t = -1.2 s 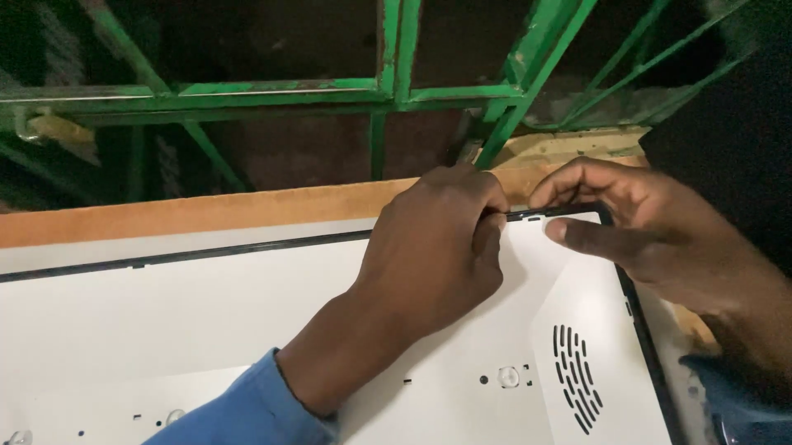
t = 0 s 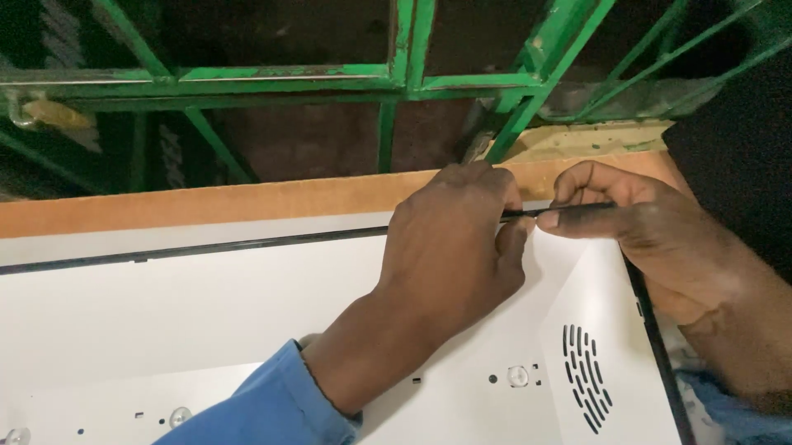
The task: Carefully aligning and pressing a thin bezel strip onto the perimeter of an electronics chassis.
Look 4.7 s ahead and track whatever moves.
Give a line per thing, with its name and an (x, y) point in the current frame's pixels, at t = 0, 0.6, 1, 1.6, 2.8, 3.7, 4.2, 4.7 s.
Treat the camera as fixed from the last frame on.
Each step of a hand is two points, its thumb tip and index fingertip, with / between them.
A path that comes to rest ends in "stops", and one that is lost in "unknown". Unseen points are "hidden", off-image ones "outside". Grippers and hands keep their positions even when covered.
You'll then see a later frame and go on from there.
white TV backlight chassis with black rim: (297, 402) (297, 407) outside outside outside outside stops
left hand: (520, 232)/(506, 219) (517, 227)/(497, 225) (533, 220)/(494, 223) (340, 316)/(322, 258) outside outside/(28, 426) (16, 428)/(37, 411) (63, 406)/(65, 409)
right hand: (545, 226)/(559, 206) (564, 217)/(571, 203) (562, 217)/(561, 196) (578, 252)/(576, 240) (602, 245)/(605, 262) outside/(196, 431) (184, 435)/(189, 388) (183, 425)/(182, 392)

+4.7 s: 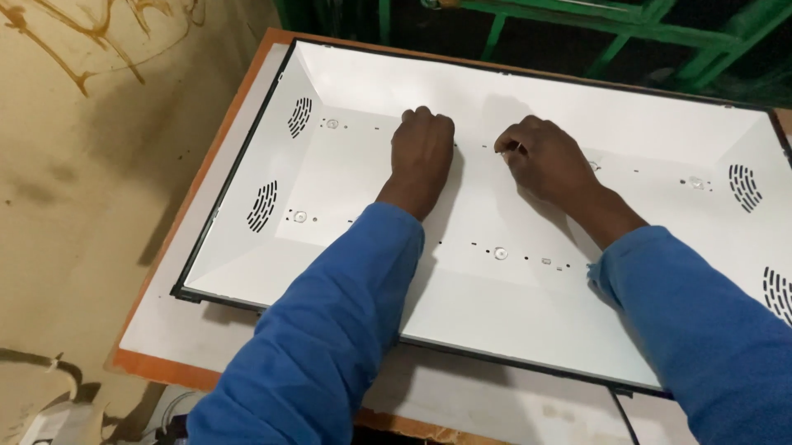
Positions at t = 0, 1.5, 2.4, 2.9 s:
left hand: (431, 141)/(432, 142) (397, 246)/(409, 236) (398, 255)/(413, 229) (393, 254)/(413, 236)
right hand: (509, 153)/(503, 143) (489, 260)/(480, 258) (488, 277)/(487, 255) (501, 265)/(494, 241)

